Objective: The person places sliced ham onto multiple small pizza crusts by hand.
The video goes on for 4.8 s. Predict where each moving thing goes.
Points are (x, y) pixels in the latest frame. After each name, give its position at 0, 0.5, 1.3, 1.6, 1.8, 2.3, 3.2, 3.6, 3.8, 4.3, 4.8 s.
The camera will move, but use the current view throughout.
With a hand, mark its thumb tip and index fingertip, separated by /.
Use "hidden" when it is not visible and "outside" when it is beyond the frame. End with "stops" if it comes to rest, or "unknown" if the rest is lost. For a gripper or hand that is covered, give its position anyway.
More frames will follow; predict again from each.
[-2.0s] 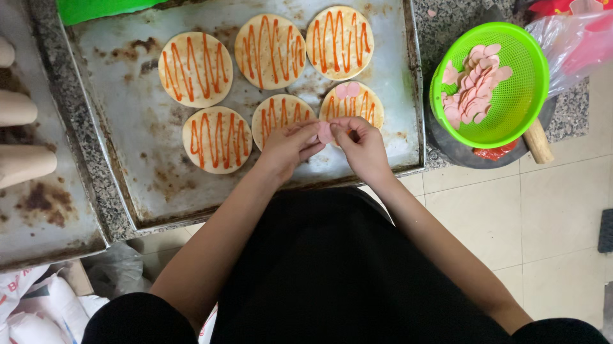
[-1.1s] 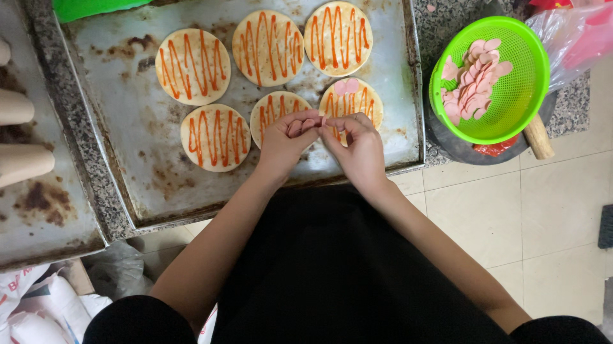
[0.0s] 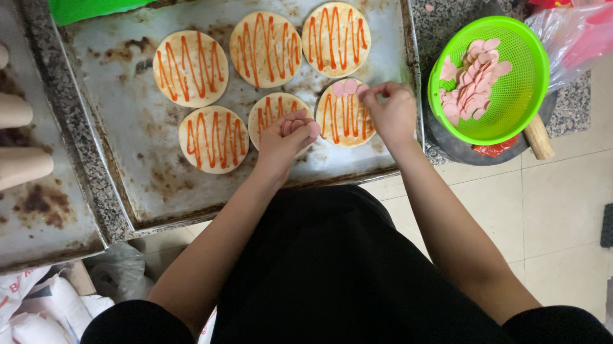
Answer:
handful of pink ham slices: (300, 127) (300, 127) (301, 123) (296, 122) (296, 122) (298, 123) (302, 122) (310, 127) (308, 126) (289, 120) (294, 121)
round pink ham slice: hidden hidden (324, 123) (331, 94) (332, 93) (330, 94) stops
round pink ham slice: hidden hidden hidden hidden hidden hidden hidden (315, 119) (314, 117) (323, 112) (322, 106)
left hand: (311, 126)/(306, 114) (312, 127)/(308, 114) (307, 124)/(308, 113) (299, 119)/(303, 112) (299, 120)/(303, 113) (302, 121)/(306, 113) (309, 118)/(313, 110) (303, 120)/(316, 108) (306, 117)/(314, 108) (290, 115)/(298, 111) (295, 120)/(300, 113)
right hand: (365, 92)/(375, 94) (366, 88)/(377, 92) (331, 124)/(333, 126) (331, 102)/(338, 105) (333, 96)/(341, 100) (331, 95)/(340, 105) (315, 131)/(322, 116) (315, 125)/(318, 126) (315, 127)/(322, 127) (323, 116)/(330, 121) (325, 106)/(333, 116)

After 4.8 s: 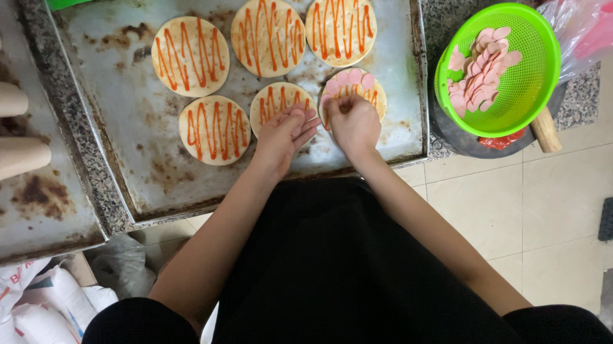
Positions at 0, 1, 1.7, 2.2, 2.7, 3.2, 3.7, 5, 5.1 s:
handful of pink ham slices: (298, 115) (312, 125) (311, 119) (298, 123) (304, 126) (311, 130) (309, 132) (307, 126) (310, 127)
round pink ham slice: hidden (315, 116) (318, 116) (337, 102) stops
round pink ham slice: hidden hidden hidden hidden hidden (317, 120) (320, 122) (343, 91) (344, 91)
left hand: (299, 114)/(304, 107) (310, 116)/(321, 108) (317, 127)/(320, 111) (313, 123)/(313, 117) (305, 122)/(311, 115) (308, 125)/(322, 109) (314, 122)/(321, 115) (302, 116)/(310, 111) (305, 118)/(314, 112)
right hand: (330, 99)/(338, 109) (316, 127)/(323, 116) (322, 130)/(324, 126) (341, 105)/(346, 106) (337, 100)/(347, 105) (320, 128)/(325, 113) (319, 129)/(326, 123) (348, 90)/(358, 88) (352, 95)/(361, 98)

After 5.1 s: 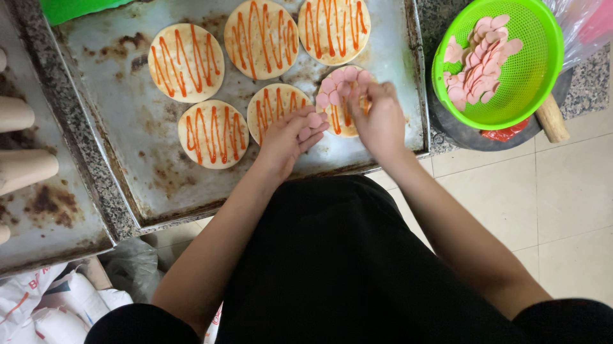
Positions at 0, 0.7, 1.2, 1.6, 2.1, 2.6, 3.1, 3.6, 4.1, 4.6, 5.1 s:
handful of pink ham slices: (310, 125) (305, 124) (305, 123) (316, 133) (316, 132) (315, 128) (321, 124) (320, 128) (314, 131) (293, 119) (298, 123)
round pink ham slice: hidden hidden hidden hidden (321, 133) (370, 87) stops
round pink ham slice: hidden hidden hidden hidden hidden hidden hidden hidden (322, 127) (324, 116) (323, 110)
left hand: (305, 117)/(315, 110) (319, 124)/(319, 116) (319, 123)/(319, 116) (312, 126)/(323, 112) (315, 121)/(328, 106) (314, 125)/(330, 112) (318, 119)/(329, 113) (317, 123)/(326, 121) (309, 115)/(323, 120) (296, 116)/(302, 113) (297, 119)/(304, 115)
right hand: (351, 92)/(361, 93) (357, 92)/(363, 90) (356, 89)/(364, 86) (356, 100)/(361, 95) (324, 139)/(327, 128) (374, 87)/(383, 88) (369, 88)/(374, 87) (328, 131)/(330, 117) (331, 133)/(332, 127) (325, 120)/(335, 120) (324, 112)/(336, 113)

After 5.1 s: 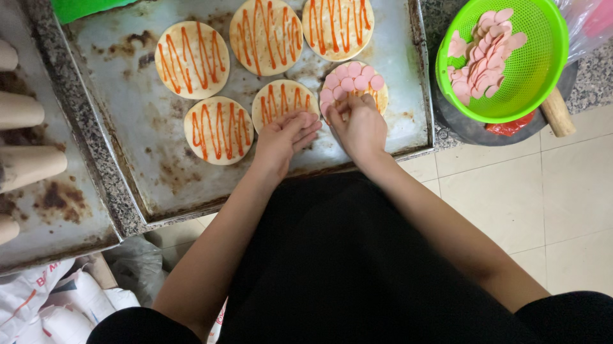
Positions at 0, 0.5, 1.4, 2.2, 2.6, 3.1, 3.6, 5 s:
handful of pink ham slices: (303, 120) (321, 127) (315, 133) (311, 126) (305, 127) (308, 127) (319, 124) (323, 131)
round pink ham slice: hidden (325, 124) (322, 128) (340, 105) stops
round pink ham slice: hidden hidden hidden hidden (327, 121) (350, 100) hidden (349, 97)
left hand: (302, 116)/(309, 113) (315, 124)/(325, 116) (313, 121)/(323, 121) (307, 122)/(308, 116) (318, 128)/(317, 118) (307, 128)/(319, 114) (316, 121)/(327, 117) (320, 121)/(327, 127)
right hand: (329, 109)/(341, 111) (327, 131)/(329, 113) (326, 133)/(329, 125) (342, 105)/(353, 108) (328, 130)/(331, 122) (352, 100)/(361, 102) (350, 108)/(358, 108) (336, 137)/(335, 127)

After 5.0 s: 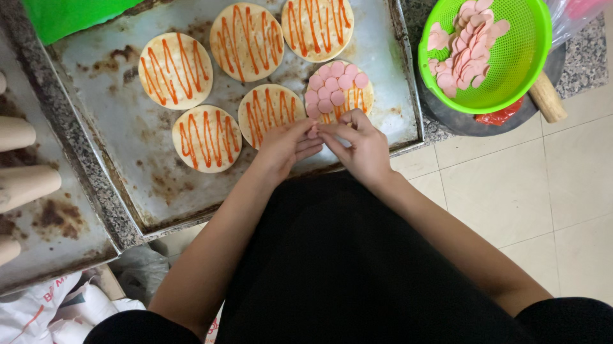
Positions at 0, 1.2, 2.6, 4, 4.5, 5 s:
round pink ham slice: (315, 129) (349, 90) (356, 83) stops
left hand: (308, 121)/(316, 127) (305, 119)/(308, 113) (314, 121)/(315, 122) (318, 132)/(321, 111) (331, 137)/(329, 111) (365, 120)/(362, 96)
right hand: (323, 136)/(322, 127) (352, 92)/(361, 96) (363, 90)/(376, 94) (368, 115)/(377, 112) (519, 55)/(531, 38) (486, 20)/(492, 19)

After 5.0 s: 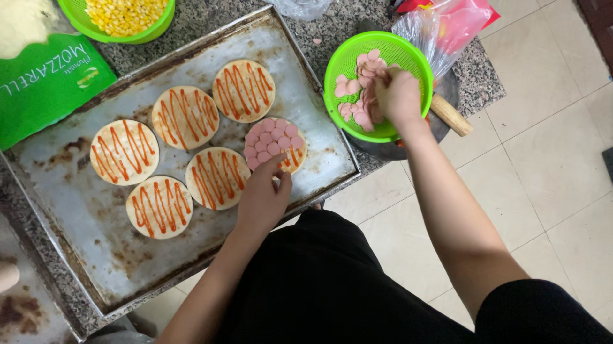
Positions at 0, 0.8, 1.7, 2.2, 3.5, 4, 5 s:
handful of pink ham slices: (381, 88) (279, 169) (272, 181) (254, 171) (263, 178) (262, 183) (269, 184)
round pink ham slice: hidden hidden (284, 180) (282, 164) (275, 166) stops
left hand: (289, 177)/(284, 157) (272, 147)/(287, 137) (269, 166)/(276, 159) (246, 169)/(252, 161) (264, 179)/(269, 177) (256, 180)/(268, 176) (267, 183)/(271, 172)
right hand: (375, 76)/(381, 73) (279, 187)/(274, 152) (284, 179)/(286, 178) (284, 165)/(286, 161) (276, 175)/(282, 171) (284, 158)/(293, 155) (296, 157)/(301, 156)

